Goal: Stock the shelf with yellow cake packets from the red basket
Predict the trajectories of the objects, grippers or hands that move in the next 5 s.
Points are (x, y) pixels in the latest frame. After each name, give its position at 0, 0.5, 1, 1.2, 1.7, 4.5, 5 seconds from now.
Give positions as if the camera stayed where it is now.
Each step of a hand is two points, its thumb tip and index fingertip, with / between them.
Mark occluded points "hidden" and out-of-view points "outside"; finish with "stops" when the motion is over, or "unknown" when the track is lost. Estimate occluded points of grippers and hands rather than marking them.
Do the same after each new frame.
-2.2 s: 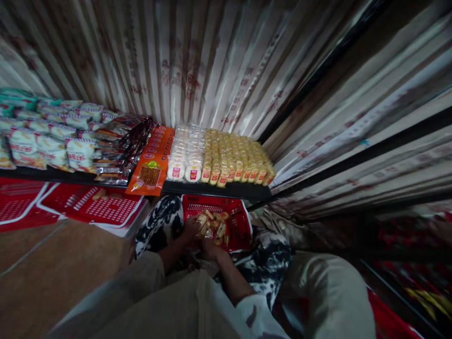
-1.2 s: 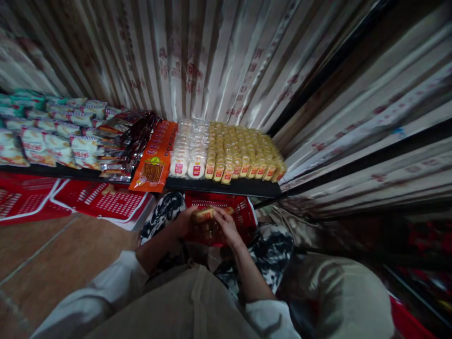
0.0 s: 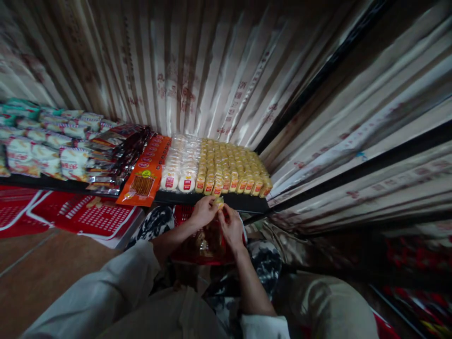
yellow cake packet: (218, 202) (227, 195) (228, 190) stops
left hand: (216, 206)/(218, 199) (226, 195)/(227, 192) (217, 202)/(221, 194) stops
right hand: (220, 212)/(220, 204) (224, 204)/(229, 196) (225, 191)/(234, 186) (225, 192)/(230, 191) (226, 192)/(228, 191) unknown

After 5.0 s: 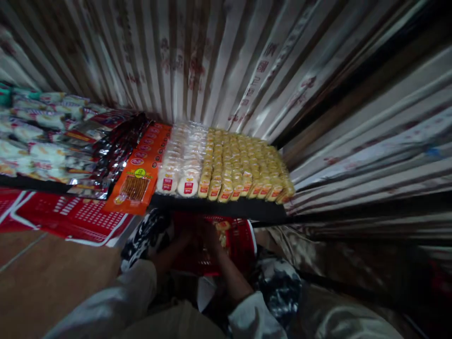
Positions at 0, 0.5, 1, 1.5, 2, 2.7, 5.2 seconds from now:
yellow cake packet: hidden (198, 226) (203, 224) (233, 215) (251, 198) (248, 192) (246, 191)
right hand: (199, 227)/(197, 227) (199, 231)/(199, 225) (202, 236)/(204, 230) (235, 227)/(238, 217) (247, 207)/(254, 200) (246, 199)/(246, 197) (199, 232)/(195, 229)

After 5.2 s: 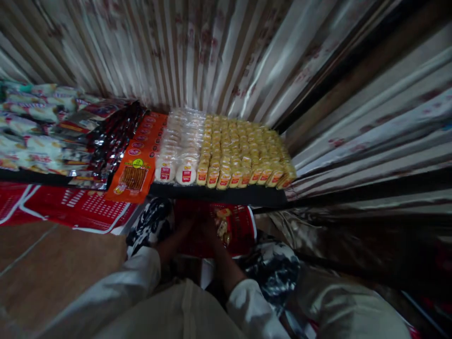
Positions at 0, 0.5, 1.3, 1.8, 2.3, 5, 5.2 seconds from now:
yellow cake packet: hidden (201, 217) (231, 205) (252, 191) (249, 181) stops
right hand: (200, 218)/(197, 216) (208, 214)/(206, 211) (227, 216)/(232, 207) (248, 198)/(256, 190) (245, 187)/(252, 180) unknown

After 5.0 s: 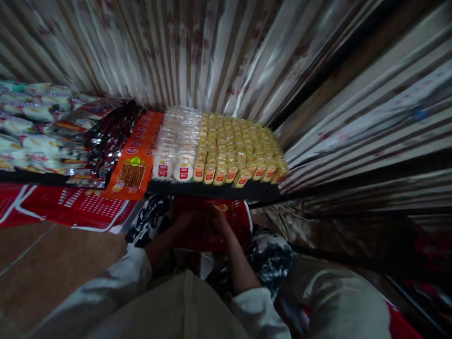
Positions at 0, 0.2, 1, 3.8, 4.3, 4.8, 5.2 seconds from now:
yellow cake packet: hidden (205, 214) (219, 215) (253, 176) stops
left hand: (198, 210)/(201, 213) (199, 205)/(202, 213) (219, 211)/(217, 206) unknown

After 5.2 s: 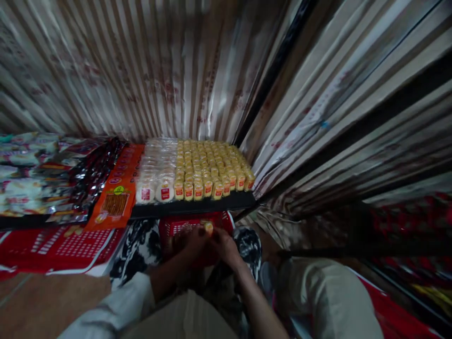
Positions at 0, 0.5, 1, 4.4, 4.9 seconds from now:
yellow cake packet: (208, 228) (234, 204) (239, 185) (234, 185) (234, 185)
left hand: (209, 232)/(207, 230) (230, 213)/(230, 204) (226, 209)/(232, 202) unknown
right hand: (211, 239)/(210, 228) (233, 212)/(239, 202) (235, 191)/(238, 190) (199, 223)/(199, 225) (209, 227)/(208, 227)

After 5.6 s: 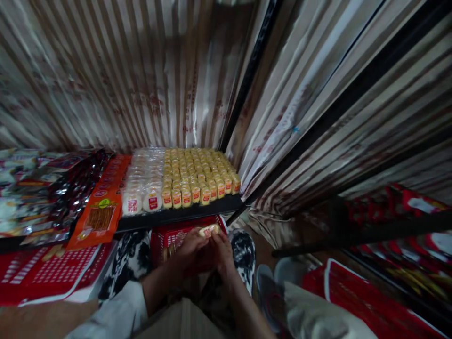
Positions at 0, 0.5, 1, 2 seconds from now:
yellow cake packet: (208, 231) (221, 214) (230, 202) (230, 190)
left hand: (209, 239)/(208, 234) (216, 224)/(217, 219) (223, 214)/(227, 206) (222, 208)/(225, 195)
right hand: (213, 232)/(214, 230) (222, 217)/(225, 208) (228, 207)/(233, 202) (229, 193)/(233, 187)

